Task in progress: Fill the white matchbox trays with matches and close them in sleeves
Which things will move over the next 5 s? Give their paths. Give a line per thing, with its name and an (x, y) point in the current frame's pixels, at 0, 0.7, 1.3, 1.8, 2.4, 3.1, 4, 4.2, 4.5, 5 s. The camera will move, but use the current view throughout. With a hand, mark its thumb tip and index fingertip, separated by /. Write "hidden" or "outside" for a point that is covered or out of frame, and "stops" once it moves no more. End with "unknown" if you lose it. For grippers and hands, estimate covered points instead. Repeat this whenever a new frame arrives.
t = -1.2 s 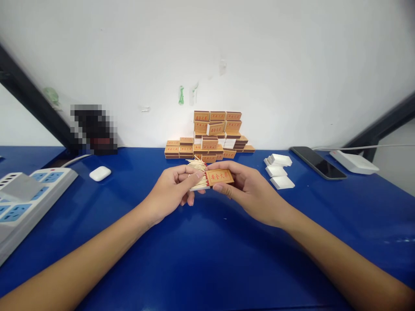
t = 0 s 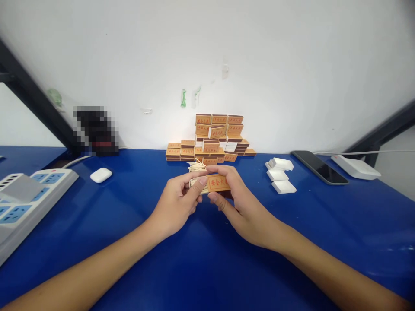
orange matchbox sleeve: (219, 183) (202, 188) (232, 172) (177, 144) (165, 148) (175, 143) stops
white matchbox tray full of matches: (200, 184) (212, 177) (221, 171) hidden hidden hidden hidden hidden hidden hidden
white matchbox tray: (283, 164) (283, 164) (283, 164) (283, 164) (283, 164) (283, 164) (283, 160) (281, 156) (212, 201) (207, 202)
left hand: (211, 177)/(212, 173) (212, 184)/(212, 166) (197, 169)/(200, 176) (149, 141)/(153, 145) (148, 148)/(150, 145) (166, 152)/(169, 144) (189, 167)/(192, 168) (189, 168)/(189, 168) (206, 215)/(200, 194) (203, 214)/(199, 202)
right hand: (214, 191)/(208, 170) (204, 208)/(202, 165) (226, 181)/(223, 168) (175, 152)/(181, 143) (162, 145)/(163, 143) (185, 141)/(187, 145) (276, 163)/(280, 159) (272, 161)/(276, 157) (212, 210)/(209, 197) (205, 180)/(205, 177)

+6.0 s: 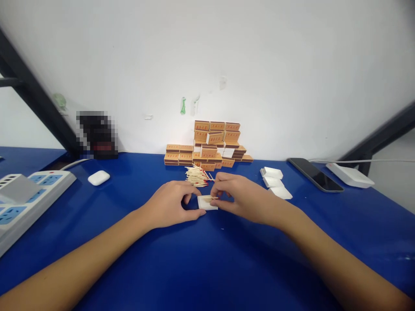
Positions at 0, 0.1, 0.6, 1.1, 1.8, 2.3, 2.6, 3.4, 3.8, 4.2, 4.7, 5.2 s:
white matchbox tray: (207, 202) (207, 203) (207, 204) (209, 205) (206, 206) (204, 207) (204, 208) (208, 209) (210, 211) (211, 210) (210, 209) (209, 206)
small bunch of red-tipped matches: (211, 199) (211, 202) (208, 206) (210, 207) (207, 208) (205, 210) (205, 211) (209, 212) (211, 213) (213, 214) (211, 212) (210, 209)
red-tipped match: hidden hidden hidden hidden hidden hidden hidden hidden hidden (222, 188) (215, 189) (212, 209)
left hand: (203, 212)/(201, 203) (203, 212)/(202, 203) (205, 213)/(201, 204) (205, 214)/(201, 204) (204, 215)/(200, 208) (205, 215)/(200, 208) (205, 217)/(195, 211) (205, 218)/(201, 210) (206, 218)/(201, 209) (205, 221)/(202, 208) (205, 219)/(200, 209) (205, 216)/(203, 204)
right hand: (214, 202)/(214, 203) (213, 204)/(212, 205) (213, 207)/(212, 205) (215, 205)/(218, 211) (208, 208)/(211, 212) (212, 211)/(209, 217) (211, 215)/(209, 221) (216, 206)/(214, 212) (216, 204)/(219, 208) (225, 191)/(230, 190) (216, 187)/(218, 191) (218, 205)/(217, 209)

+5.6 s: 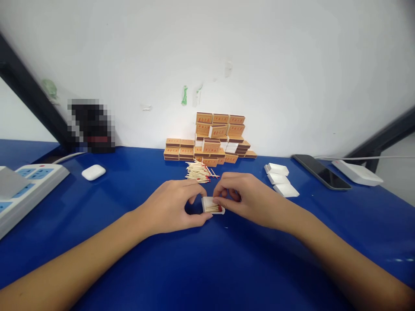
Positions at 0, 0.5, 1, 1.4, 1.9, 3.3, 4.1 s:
white matchbox tray: (213, 205) (215, 211) (214, 211) (214, 206) (213, 209) (210, 216) (209, 208)
small bunch of red-tipped matches: hidden (198, 179) (209, 181) (216, 184) (212, 209) hidden hidden
small bunch of red-tipped matches: hidden hidden hidden hidden hidden (201, 185) (208, 205)
left hand: (209, 214)/(204, 203) (209, 223)/(202, 211) (208, 220)/(202, 209) (209, 216)/(202, 206) (208, 218)/(200, 209) (205, 229)/(198, 215) (206, 220)/(200, 207)
right hand: (218, 198)/(218, 202) (200, 182)/(202, 180) (214, 183)/(216, 183) (225, 188)/(227, 190) (217, 197)/(216, 201) (202, 194)/(203, 196) (216, 205)/(218, 209)

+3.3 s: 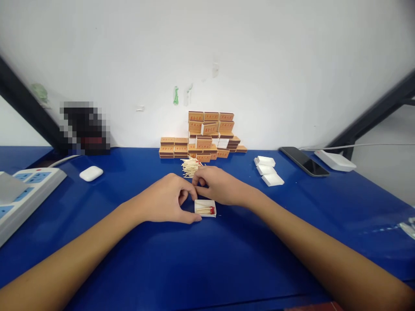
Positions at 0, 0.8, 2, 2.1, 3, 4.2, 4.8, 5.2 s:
white matchbox tray: (205, 208) (205, 201) stops
small bunch of red-tipped matches: (196, 181) (203, 198) (204, 198) (205, 198) hidden hidden hidden hidden
red-tipped match: hidden hidden hidden hidden (222, 192) (217, 187) (219, 186) (202, 197)
left hand: (201, 219)/(194, 207) (202, 211)/(196, 201) stops
right hand: (198, 189)/(198, 191) (211, 198)/(212, 201) (214, 190)/(219, 196) (213, 196)/(216, 201) (224, 190)/(222, 192) (219, 185)/(223, 188) (221, 185)/(226, 189) (203, 199)/(209, 202)

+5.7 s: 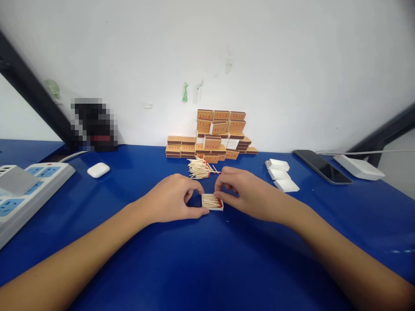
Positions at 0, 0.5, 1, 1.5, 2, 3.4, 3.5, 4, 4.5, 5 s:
red-tipped match: (222, 185) (223, 186) (208, 198) hidden hidden hidden hidden hidden hidden hidden
red-tipped match: hidden (214, 168) (214, 168) (214, 168) (213, 169) (220, 174) (215, 173) (208, 197) hidden hidden
right hand: (220, 192)/(223, 196) (229, 183)/(232, 188) (211, 197)/(218, 203) (217, 181)/(219, 183) (219, 174)/(220, 177) (225, 175)/(229, 179) (219, 177)/(225, 183) (215, 192)/(218, 197) (207, 176)/(208, 178) (215, 178)/(216, 182)

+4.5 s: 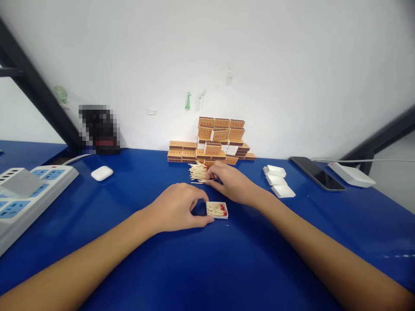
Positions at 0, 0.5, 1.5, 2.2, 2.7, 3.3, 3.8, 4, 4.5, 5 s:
white matchbox tray: (217, 210) (216, 208) (212, 202) (212, 202) (212, 202) (212, 203) (211, 203) (212, 203) stops
small bunch of red-tipped matches: (205, 180) (209, 183) (209, 200) (212, 200) (213, 200) (210, 200) (209, 201) (211, 201) hidden hidden
left hand: (213, 220)/(203, 212) (212, 218)/(205, 208) (208, 211)/(202, 203) (209, 211)/(202, 203) (209, 211)/(203, 203) (209, 211)/(203, 202) (208, 211)/(200, 204) (208, 211)/(203, 203) stops
right hand: (208, 181)/(209, 182) (215, 183)/(217, 186) (215, 196)/(217, 202) (223, 190)/(223, 195) (224, 195)/(224, 200) (219, 195)/(219, 200) (214, 200)/(215, 203) (218, 196)/(220, 200) (217, 181)/(220, 183) (222, 181)/(223, 185)

